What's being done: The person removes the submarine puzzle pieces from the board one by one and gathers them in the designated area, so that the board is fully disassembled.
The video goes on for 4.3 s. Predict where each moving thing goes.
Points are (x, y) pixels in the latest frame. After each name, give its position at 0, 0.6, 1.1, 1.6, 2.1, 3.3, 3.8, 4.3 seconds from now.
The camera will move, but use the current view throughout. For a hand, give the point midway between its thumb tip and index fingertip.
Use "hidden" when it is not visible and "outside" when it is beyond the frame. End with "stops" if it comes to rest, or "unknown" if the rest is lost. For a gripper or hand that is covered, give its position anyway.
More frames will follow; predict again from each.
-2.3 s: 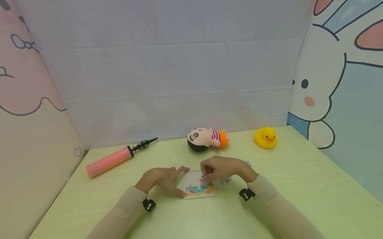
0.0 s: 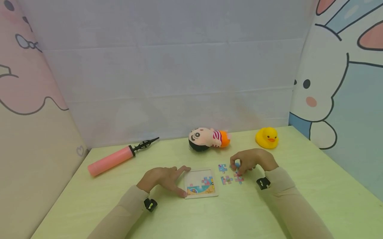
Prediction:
blue and pink puzzle piece: (207, 181) (207, 181) (207, 181) (207, 181) (207, 181) (212, 176) (224, 174) (236, 172)
right hand: (236, 173) (224, 172) (213, 175) (207, 182) (206, 182) (210, 174) (222, 171) (234, 169)

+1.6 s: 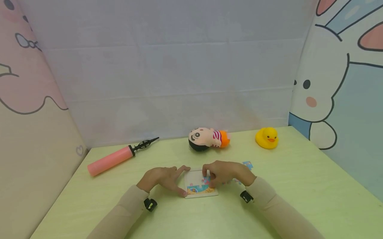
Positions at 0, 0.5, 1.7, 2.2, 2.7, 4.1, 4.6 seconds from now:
blue and pink puzzle piece: (206, 181) (207, 181) (212, 176) (224, 174) (236, 172) (252, 176) (252, 176)
right hand: (206, 182) (206, 182) (210, 174) (222, 171) (234, 170) (247, 174) (247, 174)

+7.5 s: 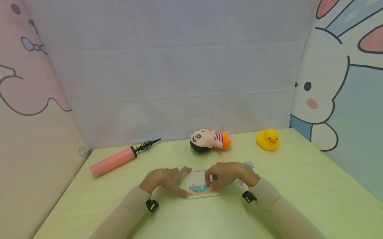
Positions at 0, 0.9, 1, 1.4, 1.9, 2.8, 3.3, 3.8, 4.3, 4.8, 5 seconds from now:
blue and orange corner puzzle piece: (194, 191) (194, 191) (194, 191) (194, 189) (195, 189) (215, 185) (226, 189) (229, 195) (230, 197) stops
right hand: (210, 187) (195, 190) (194, 190) (195, 190) (196, 185) (214, 181) (223, 184) (227, 190) (228, 191) (220, 186) (215, 185)

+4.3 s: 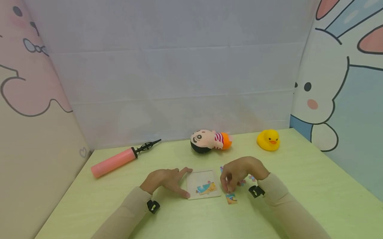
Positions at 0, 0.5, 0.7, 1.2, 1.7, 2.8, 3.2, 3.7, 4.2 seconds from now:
turquoise edge puzzle piece: (203, 189) (203, 189) (203, 189) (203, 189) (203, 189) (203, 189) (208, 183) (220, 188) (229, 189)
right hand: (229, 191) (221, 186) (216, 185) (212, 187) (210, 188) (207, 187) (212, 180) (220, 181) (231, 185)

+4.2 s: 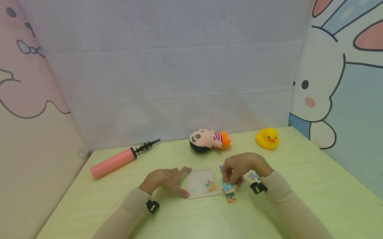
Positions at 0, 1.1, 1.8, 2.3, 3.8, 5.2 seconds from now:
turquoise edge puzzle piece: (229, 188) (245, 194) stops
yellow corner puzzle piece: (211, 187) (211, 187) (211, 187) (211, 187) (211, 186) (239, 184)
right hand: (231, 184) (246, 190) (233, 185) (221, 184) (211, 182) (237, 177)

